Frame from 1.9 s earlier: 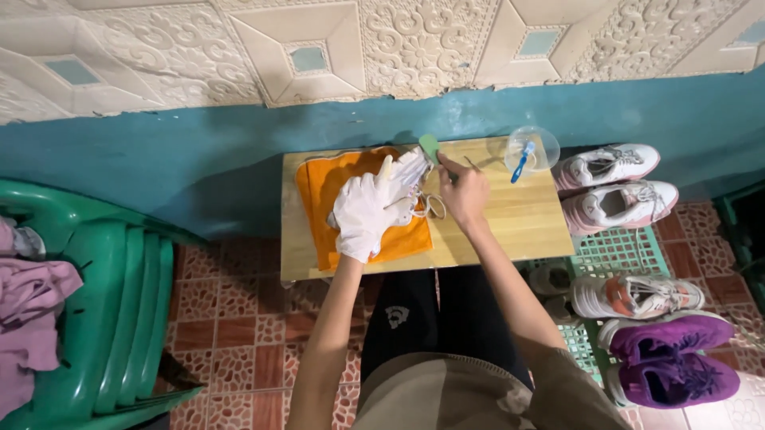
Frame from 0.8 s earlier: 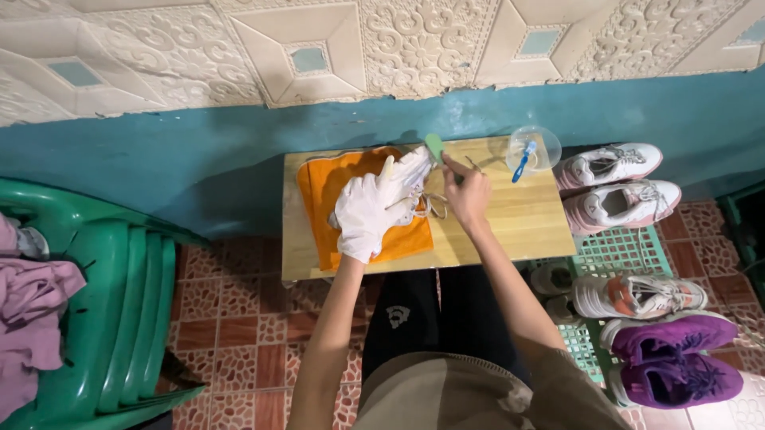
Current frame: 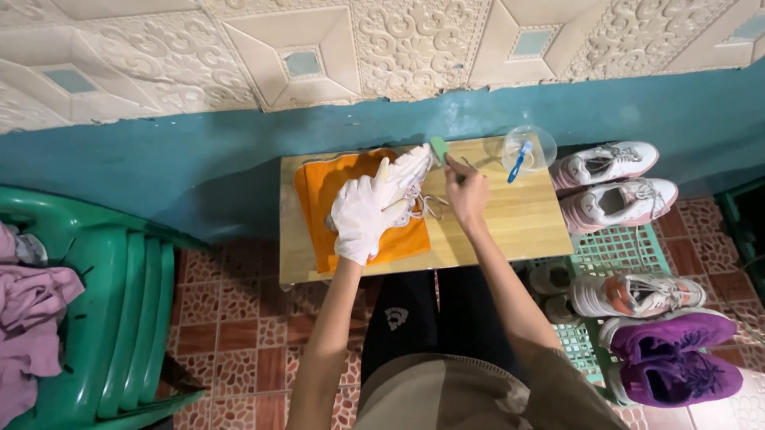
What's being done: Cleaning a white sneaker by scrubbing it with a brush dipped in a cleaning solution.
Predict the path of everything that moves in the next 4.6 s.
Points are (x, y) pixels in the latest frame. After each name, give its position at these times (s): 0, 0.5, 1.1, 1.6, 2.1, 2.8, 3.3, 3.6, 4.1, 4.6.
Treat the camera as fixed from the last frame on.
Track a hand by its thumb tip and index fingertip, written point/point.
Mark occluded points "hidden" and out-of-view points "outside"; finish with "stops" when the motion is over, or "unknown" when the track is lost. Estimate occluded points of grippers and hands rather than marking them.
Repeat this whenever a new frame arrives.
green scrub brush: (441, 153) (444, 154) (436, 163) (444, 163) (445, 160) (443, 170) stops
right hand: (445, 171)/(444, 158) (447, 170)/(445, 157) (436, 182)/(438, 167) (444, 180)/(447, 168) (443, 177)/(445, 164) (443, 188)/(445, 175) (444, 182)/(446, 170) (439, 193)/(440, 179) (442, 181)/(445, 169) (442, 181)/(445, 169)

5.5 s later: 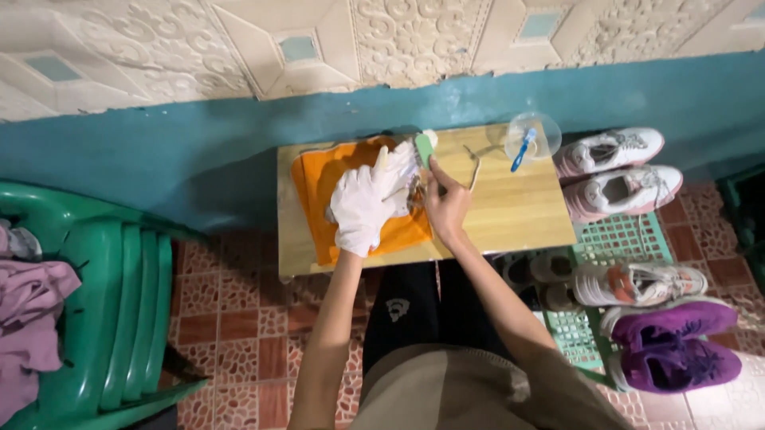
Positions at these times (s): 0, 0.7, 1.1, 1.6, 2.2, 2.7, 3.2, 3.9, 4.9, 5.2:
green scrub brush: (426, 153) (533, 131) (532, 133) (553, 132) (542, 138) (532, 127) (410, 167) (421, 148) (412, 146) (408, 160)
left hand: (410, 192)/(378, 181) (415, 189)/(379, 183) (410, 191)/(379, 183) (414, 193)/(379, 181) (415, 193)/(379, 182) (408, 193)/(380, 183) (396, 188)/(381, 182) (416, 191)/(378, 179) (387, 187)/(368, 145) (367, 177)/(367, 145)
right hand: (428, 176)/(427, 159) (540, 144)/(540, 135) (540, 143)/(534, 140) (555, 151)/(552, 140) (547, 152)/(546, 142) (530, 149)/(529, 139) (420, 191)/(414, 179) (425, 169)/(422, 155) (419, 169)/(413, 153) (419, 184)/(413, 170)

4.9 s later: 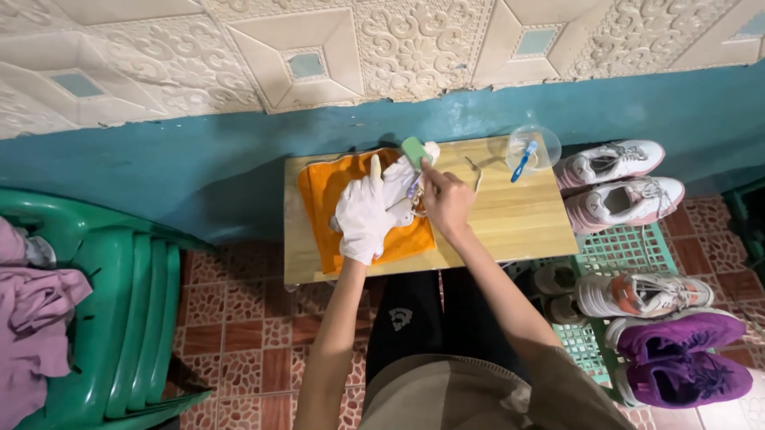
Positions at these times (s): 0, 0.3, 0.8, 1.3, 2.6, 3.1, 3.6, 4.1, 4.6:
green scrub brush: (417, 156) (412, 170) (413, 164) (407, 169) (414, 180) (438, 166) (438, 163) (436, 167) (429, 172)
left hand: (392, 196)/(374, 154) (373, 186)/(373, 155) (376, 180)/(373, 155) (368, 181)/(367, 155) (407, 198)/(368, 153) stops
right hand: (423, 179)/(418, 164) (423, 193)/(417, 180) (423, 187)/(417, 173) (414, 192)/(408, 177) (427, 205)/(419, 191) (444, 189)/(439, 175) (443, 185)/(441, 172) (439, 189)/(438, 174) (432, 195)/(428, 180)

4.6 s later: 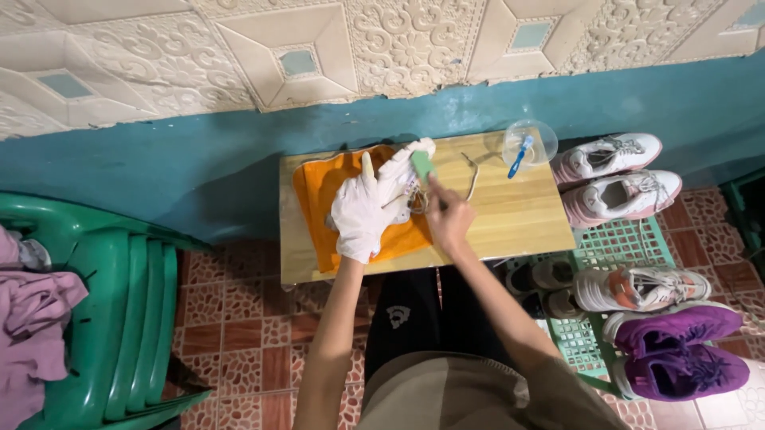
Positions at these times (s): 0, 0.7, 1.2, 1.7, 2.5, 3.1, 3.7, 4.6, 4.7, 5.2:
green scrub brush: (424, 170) (423, 179) (428, 180) (437, 162) (428, 151) (406, 156) (414, 150) (421, 144) (407, 160) (417, 148)
left hand: (406, 200)/(362, 154) (407, 200)/(363, 152) (405, 200)/(363, 154) (406, 201)/(364, 155) (406, 201)/(363, 154) (386, 198)/(365, 152) (403, 197)/(364, 155) (404, 197)/(364, 153) (391, 201)/(364, 153) (404, 198)/(364, 154)
right hand: (428, 192)/(424, 178) (429, 201)/(425, 188) (434, 200)/(431, 188) (440, 182)/(439, 169) (430, 175)/(426, 160) (414, 178)/(407, 162) (424, 174)/(418, 162) (428, 168)/(422, 160) (415, 184)/(410, 170) (426, 170)/(420, 157)

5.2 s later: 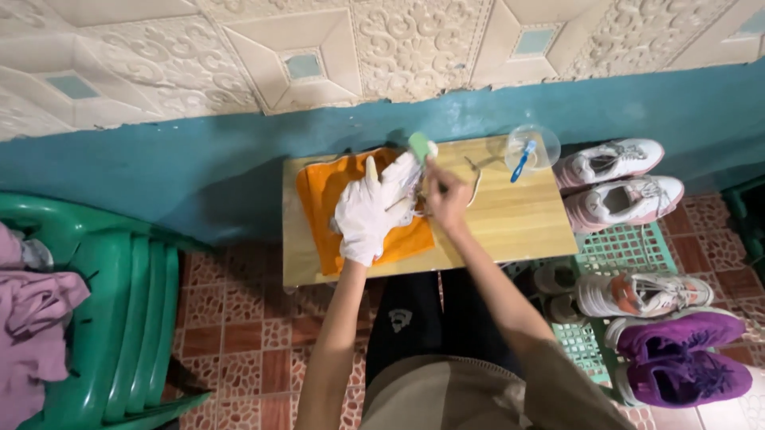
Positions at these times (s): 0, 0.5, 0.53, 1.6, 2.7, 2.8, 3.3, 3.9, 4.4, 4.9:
green scrub brush: (421, 152) (421, 147) (416, 150) (418, 150) (431, 152) (436, 148) (439, 159) (447, 150) (443, 151) (444, 155)
left hand: (407, 201)/(368, 157) (408, 203)/(367, 159) (404, 202)/(368, 160) (408, 203)/(366, 158) (407, 201)/(368, 159) (404, 195)/(372, 168) (408, 199)/(371, 160) (398, 198)/(377, 173) (415, 205)/(392, 155) (411, 200)/(396, 142)
right hand: (429, 173)/(423, 161) (426, 168)/(422, 157) (421, 172)/(416, 161) (426, 171)/(420, 160) (435, 170)/(435, 158) (439, 168)/(440, 154) (442, 177)/(443, 163) (452, 167)/(450, 155) (446, 170)/(445, 159) (449, 173)/(448, 160)

